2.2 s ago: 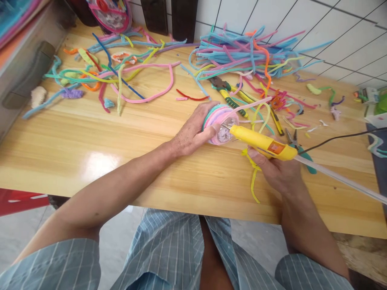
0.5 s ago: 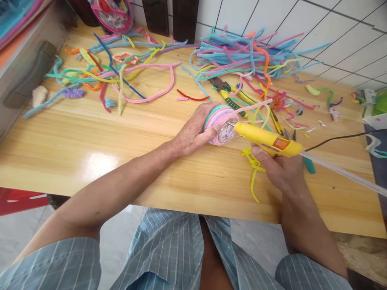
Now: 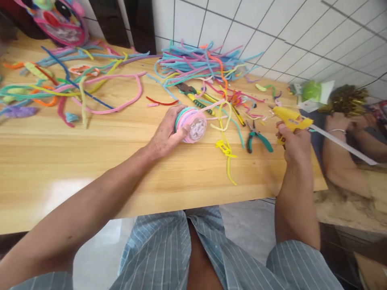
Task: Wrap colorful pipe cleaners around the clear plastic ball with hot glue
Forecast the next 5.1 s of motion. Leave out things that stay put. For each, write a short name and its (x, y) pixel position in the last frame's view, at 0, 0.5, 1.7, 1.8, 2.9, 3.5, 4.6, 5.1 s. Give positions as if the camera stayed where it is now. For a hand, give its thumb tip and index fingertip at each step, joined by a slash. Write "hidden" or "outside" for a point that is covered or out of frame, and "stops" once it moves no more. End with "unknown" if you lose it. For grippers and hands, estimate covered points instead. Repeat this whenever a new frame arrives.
yellow hot glue gun: (292, 121) hidden (284, 134) stops

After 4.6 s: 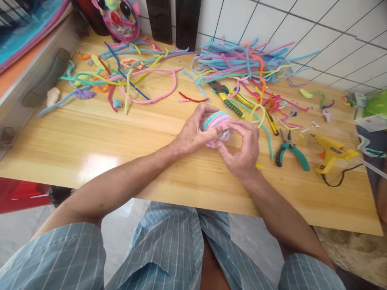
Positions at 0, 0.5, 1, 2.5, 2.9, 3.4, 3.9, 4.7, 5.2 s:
left hand: (226, 129)/(217, 113) (226, 127)/(217, 113) (227, 131)/(217, 115) (223, 126)/(214, 115) (222, 128)/(211, 113) (221, 129)/(217, 112) (226, 137)/(221, 118) (222, 130)/(214, 109) (219, 125)/(215, 111)
right hand: (216, 141)/(227, 124) (216, 141)/(225, 124) (217, 141)/(224, 126) (218, 140)/(222, 126) (219, 140)/(224, 123) (226, 135)/(226, 125) (230, 130)/(230, 134) (221, 140)/(234, 122) (215, 141)/(231, 122)

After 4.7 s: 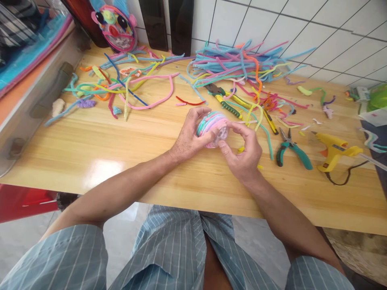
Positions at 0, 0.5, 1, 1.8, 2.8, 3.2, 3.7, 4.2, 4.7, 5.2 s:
yellow hot glue gun: (336, 149) (336, 149) (336, 149) (336, 149) (339, 152) (359, 137) (266, 140) (261, 140) stops
right hand: (218, 141)/(229, 123) (212, 143)/(226, 123) (213, 143)/(225, 123) (215, 141)/(225, 123) (312, 153)/(337, 160) (320, 140)/(324, 139) (249, 144)/(249, 143) (246, 144)/(244, 144) (244, 145)/(244, 145) (244, 145)/(247, 150)

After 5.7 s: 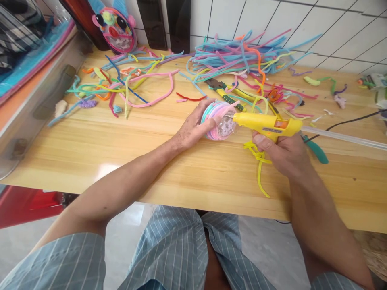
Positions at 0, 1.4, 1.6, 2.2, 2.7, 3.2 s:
right hand: (251, 136)/(257, 141) (251, 136)/(261, 149) stops

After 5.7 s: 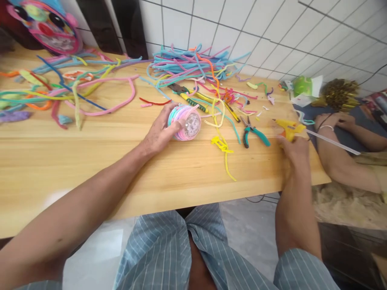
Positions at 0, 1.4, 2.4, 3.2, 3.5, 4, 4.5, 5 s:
left hand: (185, 122)/(182, 106) (188, 122)/(185, 106) (186, 133)/(179, 111) (186, 134)/(181, 111) (188, 130)/(182, 111) stops

